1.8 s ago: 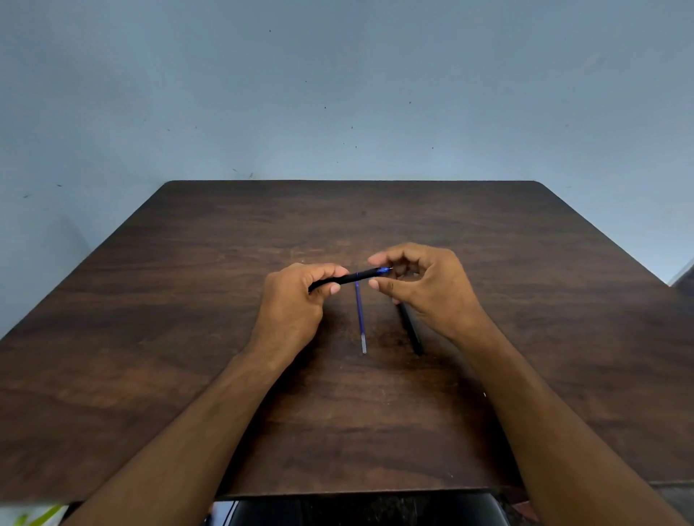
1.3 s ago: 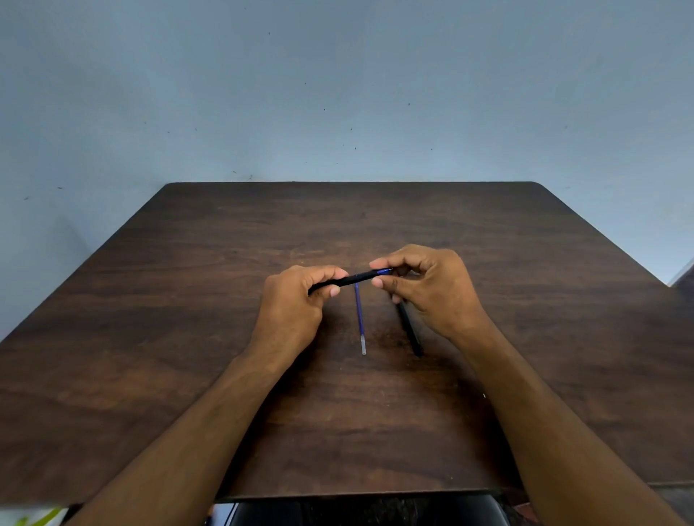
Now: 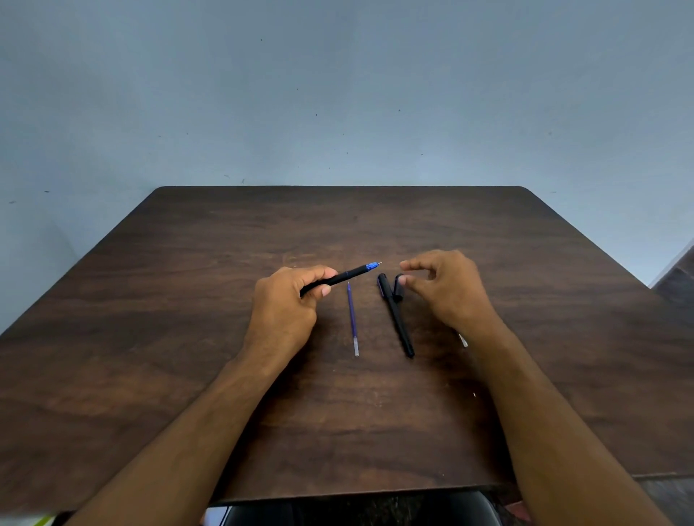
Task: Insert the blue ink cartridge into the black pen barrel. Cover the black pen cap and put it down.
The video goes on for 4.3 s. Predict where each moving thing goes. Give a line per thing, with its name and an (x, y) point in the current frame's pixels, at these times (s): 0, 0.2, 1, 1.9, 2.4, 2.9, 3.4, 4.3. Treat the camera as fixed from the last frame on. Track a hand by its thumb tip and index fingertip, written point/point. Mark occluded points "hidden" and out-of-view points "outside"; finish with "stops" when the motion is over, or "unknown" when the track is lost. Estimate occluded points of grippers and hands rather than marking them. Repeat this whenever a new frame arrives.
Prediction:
black pen: (330, 281) (330, 281) (331, 281) (339, 283) (336, 285) (346, 287) (290, 294) (293, 318)
black pen cap: (398, 287) (399, 288) (429, 259) (392, 270) (372, 279) (381, 267) (303, 263) (294, 283)
left hand: (323, 286)/(332, 266) (322, 285)/(331, 267) (323, 287)/(333, 267) (331, 290)/(341, 271) (329, 289)/(335, 270) (354, 294)/(346, 278) (309, 281)/(291, 295) (312, 286)/(290, 297)
right hand: (401, 277)/(403, 260) (398, 298)/(395, 265) (402, 250)/(400, 249) (371, 273)/(370, 267) (358, 274)/(350, 276) (362, 266)/(370, 252) (380, 248)/(382, 269) (370, 271)/(374, 276)

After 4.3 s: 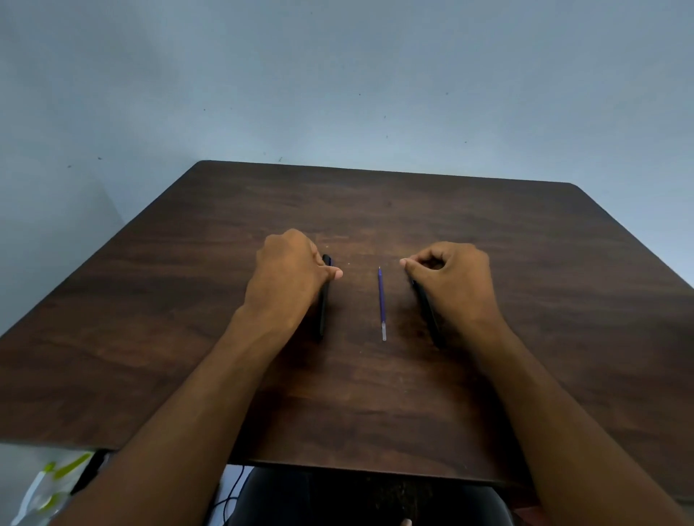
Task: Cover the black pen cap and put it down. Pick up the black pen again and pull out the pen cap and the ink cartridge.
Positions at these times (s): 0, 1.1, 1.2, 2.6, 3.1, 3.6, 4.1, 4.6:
black pen barrel: (426, 309) (439, 273) (439, 270) (445, 250) (453, 246) (466, 245) (454, 263) (424, 281)
black pen cap: hidden (391, 238) (390, 236) (335, 216) (391, 265) (417, 274) (411, 280) hidden
black and blue pen tip section: hidden hidden hidden (391, 239) (407, 231) (419, 224) (407, 233) (379, 249)
left hand: (344, 267)/(322, 276) (396, 243)/(397, 249) (401, 241)/(401, 247) (335, 211)/(342, 221) (404, 261)/(388, 247) (435, 274)/(417, 265) (399, 255)/(400, 247) (374, 249)/(388, 239)
right hand: (404, 258)/(408, 263) (400, 261)/(412, 264) (401, 261)/(409, 260) (413, 255)/(409, 260) (426, 250)/(420, 242) (438, 244)/(433, 234) (426, 254)/(417, 250) (399, 271)/(383, 274)

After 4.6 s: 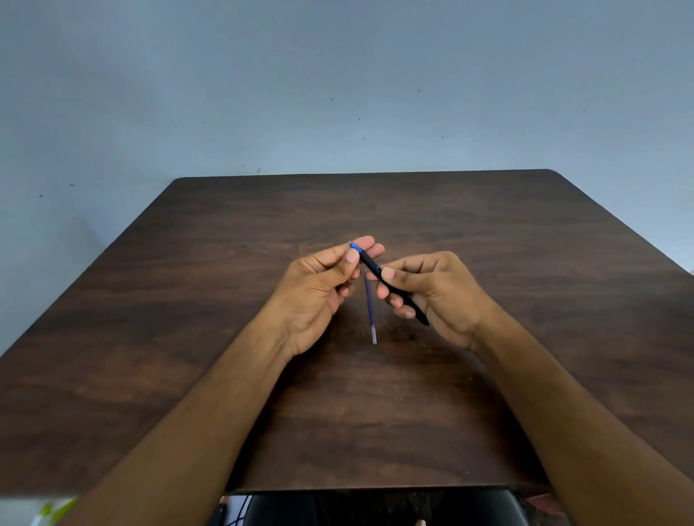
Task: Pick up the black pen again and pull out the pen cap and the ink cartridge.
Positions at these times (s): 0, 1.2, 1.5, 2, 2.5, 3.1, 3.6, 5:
black pen barrel: (400, 293) (403, 295) (405, 292) (402, 293) (403, 291) (403, 291) (404, 289) (414, 285)
black and blue pen tip section: (362, 255) (358, 257) (363, 254) (359, 254) (362, 251) (361, 252) (364, 245) (342, 239)
left hand: (357, 256)/(370, 243) (366, 250)/(359, 256) (363, 250)/(373, 239) (368, 242)/(367, 244) (362, 244)/(361, 243) (364, 244)/(363, 245) (365, 250)/(373, 236) (343, 237)/(340, 234)
right hand: (385, 275)/(369, 280) (381, 275)/(372, 274) (384, 272)/(374, 272) (382, 270)/(372, 273) (384, 270)/(373, 267) (382, 271)/(371, 267) (386, 268)/(375, 265) (391, 255)/(385, 262)

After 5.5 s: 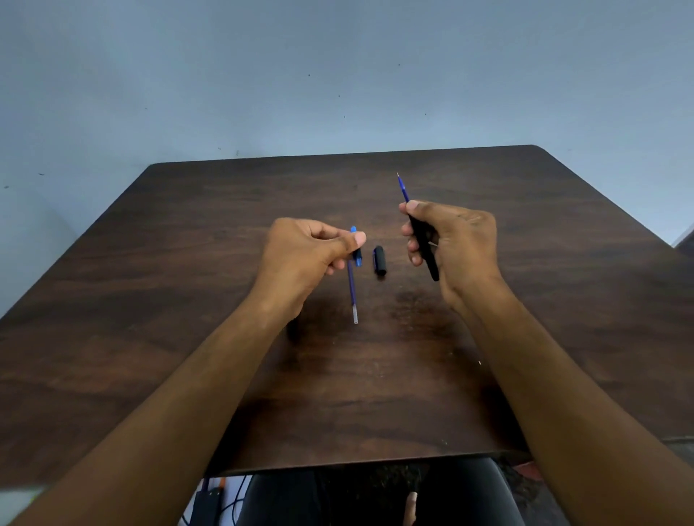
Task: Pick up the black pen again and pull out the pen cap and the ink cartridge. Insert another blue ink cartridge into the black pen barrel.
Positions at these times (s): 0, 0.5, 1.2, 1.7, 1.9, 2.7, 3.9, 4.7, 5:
black pen barrel: (423, 244) (425, 243) (416, 256) (400, 257) (383, 265) (327, 251) stops
black and blue pen tip section: (356, 247) (390, 278) (383, 294) (376, 289) stops
blue ink cartridge: (403, 190) (405, 189) (391, 204) (380, 201) (375, 199) (372, 225) (466, 286) (456, 290) (456, 289)
left hand: (363, 236)/(353, 243) (409, 261)/(390, 269) (402, 277)/(379, 275) (386, 247)/(375, 250) (393, 252)/(378, 251) (349, 258)/(350, 232) (353, 263)/(352, 240) stops
right hand: (409, 208)/(402, 213) (412, 207)/(405, 211) (399, 222)/(393, 230) (386, 224)/(377, 225) (380, 223)/(368, 226) (382, 223)/(379, 221) (451, 266)/(466, 270) (430, 267)/(463, 264) (434, 266)/(468, 261)

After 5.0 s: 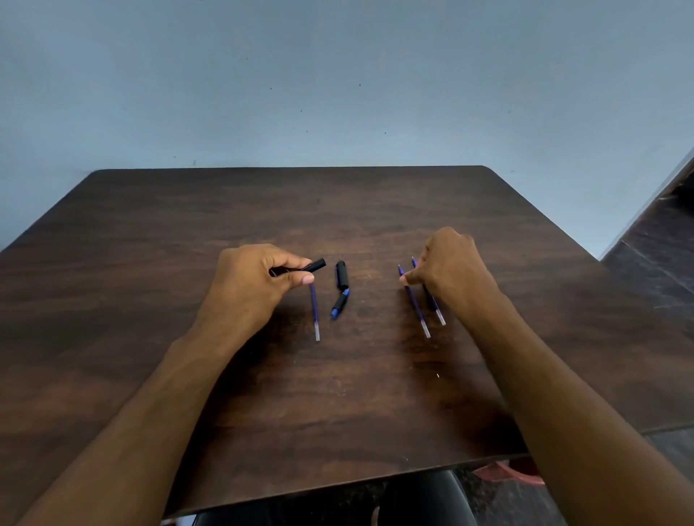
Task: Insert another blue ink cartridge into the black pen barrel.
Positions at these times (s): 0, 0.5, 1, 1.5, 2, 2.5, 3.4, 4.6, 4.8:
black pen barrel: (292, 270) (271, 261) (274, 264) (272, 260) (277, 265) (281, 267) (277, 261) (269, 253) (267, 253)
blue ink cartridge: (314, 307) (314, 307) (288, 301) (292, 291) (336, 227) (324, 236) (293, 248) (269, 242) (280, 241)
left hand: (311, 278)/(309, 257) (289, 268)/(287, 248) (290, 269)/(288, 253) (292, 261)/(288, 249) (299, 267)/(296, 252) (303, 271)/(300, 257) (294, 265)/(295, 249) (286, 259)/(290, 237) (285, 259)/(287, 236)
right hand: (395, 280)/(426, 276) (326, 280)/(336, 286) (305, 295)/(326, 281) (299, 279)/(323, 281) (358, 230)/(363, 233) (344, 237)/(344, 241) (322, 244)/(324, 251) (319, 244)/(321, 234) (327, 239)/(325, 222)

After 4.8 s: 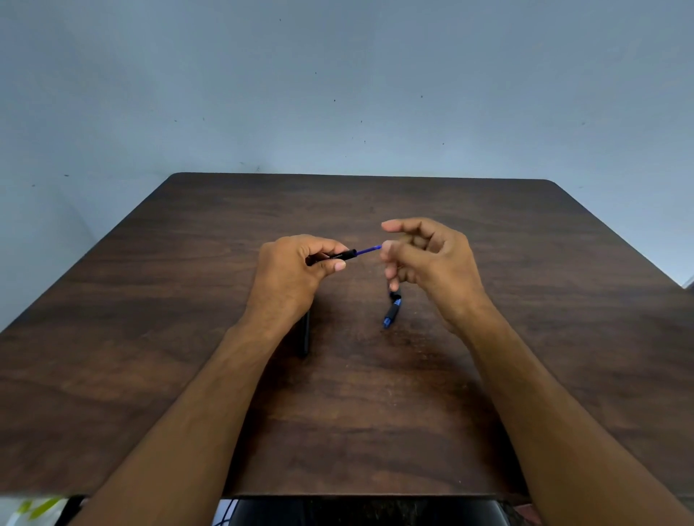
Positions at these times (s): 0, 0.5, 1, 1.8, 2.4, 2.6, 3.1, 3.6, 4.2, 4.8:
black and blue pen tip section: (391, 312) (391, 312) (391, 315) (414, 246) (400, 249) (395, 252) (378, 262) stops
left hand: (342, 264)/(346, 243) (343, 263)/(346, 245) (346, 268)/(347, 249) (345, 273)/(348, 253) (344, 271)/(346, 251) (345, 270)/(346, 251) (347, 275)/(350, 255) stops
right hand: (386, 249)/(385, 231) (411, 265)/(409, 269) (376, 301)/(407, 305) (422, 243)/(412, 248) (407, 245)/(403, 248) (399, 253)/(398, 247) (383, 263)/(382, 259) (375, 261)/(379, 267) (378, 262)/(385, 262) (375, 246)/(385, 259)

